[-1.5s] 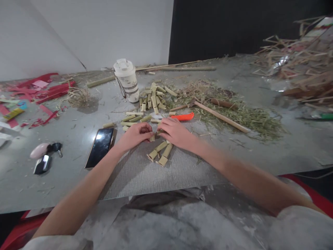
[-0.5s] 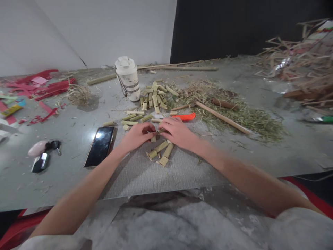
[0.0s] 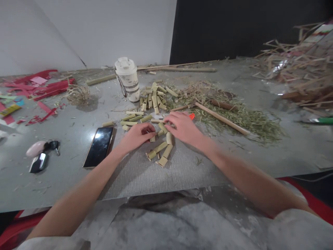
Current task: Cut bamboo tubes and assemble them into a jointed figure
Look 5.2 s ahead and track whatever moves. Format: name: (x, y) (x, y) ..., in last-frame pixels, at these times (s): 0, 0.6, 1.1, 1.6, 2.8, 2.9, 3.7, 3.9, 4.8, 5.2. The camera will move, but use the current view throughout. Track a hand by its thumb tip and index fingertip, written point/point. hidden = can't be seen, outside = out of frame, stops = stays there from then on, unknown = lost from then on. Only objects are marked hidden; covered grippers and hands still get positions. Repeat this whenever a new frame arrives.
thin brown pencil-like stick: (180, 108) (176, 108) (166, 102) (154, 119) (153, 123) (153, 123) (156, 121) (156, 121) (161, 110) (160, 111)
left hand: (157, 134)/(155, 135) (157, 136)/(155, 132) (156, 136)/(155, 125) (156, 138)/(155, 124) (157, 134)/(153, 121) (157, 134)/(153, 122) (152, 140)/(151, 137) (151, 136)/(152, 135) (149, 136)/(154, 135) (152, 137)/(156, 136)
right hand: (166, 124)/(165, 125) (178, 107)/(180, 110) (162, 91)/(169, 96) (146, 108)/(156, 113) (148, 117)/(151, 117) (148, 117)/(151, 118) (152, 111)/(154, 112) (153, 110)/(155, 112) (159, 99)/(158, 100) (158, 99)/(157, 100)

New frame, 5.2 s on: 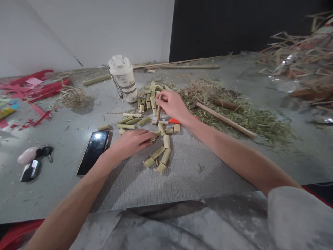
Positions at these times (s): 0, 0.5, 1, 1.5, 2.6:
right hand: (157, 100)/(155, 101) (155, 100)/(154, 101) (155, 101)/(154, 103) (155, 102)/(154, 103) (175, 130)/(172, 127)

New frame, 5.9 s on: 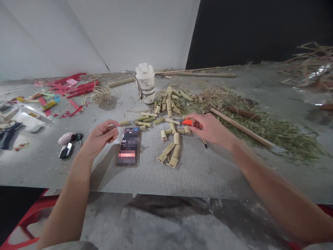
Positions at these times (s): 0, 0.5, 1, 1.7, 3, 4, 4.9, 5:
left hand: (118, 128)/(117, 133) (117, 125)/(118, 119) (120, 127)/(123, 124) (124, 130)/(128, 127) (137, 133)/(136, 124) (132, 130)/(135, 122) (134, 133)/(137, 128) (134, 132)/(137, 128)

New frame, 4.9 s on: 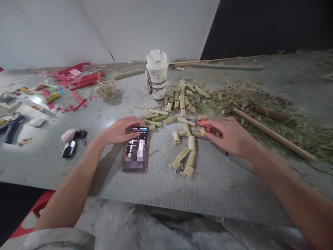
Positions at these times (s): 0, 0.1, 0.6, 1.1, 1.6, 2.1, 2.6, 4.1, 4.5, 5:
left hand: (142, 133)/(145, 127) (142, 132)/(145, 127) (141, 129)/(144, 125) (142, 129)/(145, 125) (142, 129)/(145, 125) (141, 129)/(144, 126) (132, 121)/(136, 118) (132, 119)/(133, 111) (134, 117)/(135, 114) (137, 119)/(135, 122)
right hand: (204, 132)/(200, 127) (204, 132)/(200, 128) (204, 133)/(200, 131) (202, 134)/(199, 131) (201, 135)/(197, 133) stops

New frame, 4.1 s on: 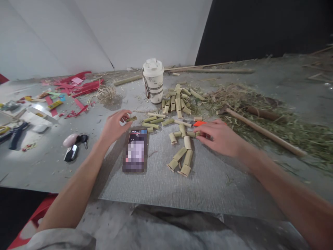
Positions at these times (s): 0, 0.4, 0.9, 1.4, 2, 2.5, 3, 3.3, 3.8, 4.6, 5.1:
left hand: (131, 122)/(132, 115) (133, 121)/(134, 117) (136, 122)/(134, 125) (136, 123)/(135, 126) (138, 129)/(140, 123) (139, 129)/(140, 123) (138, 129)/(139, 123) (133, 120)/(129, 126) (131, 120)/(128, 128) (134, 123)/(134, 119) (138, 151)/(148, 124)

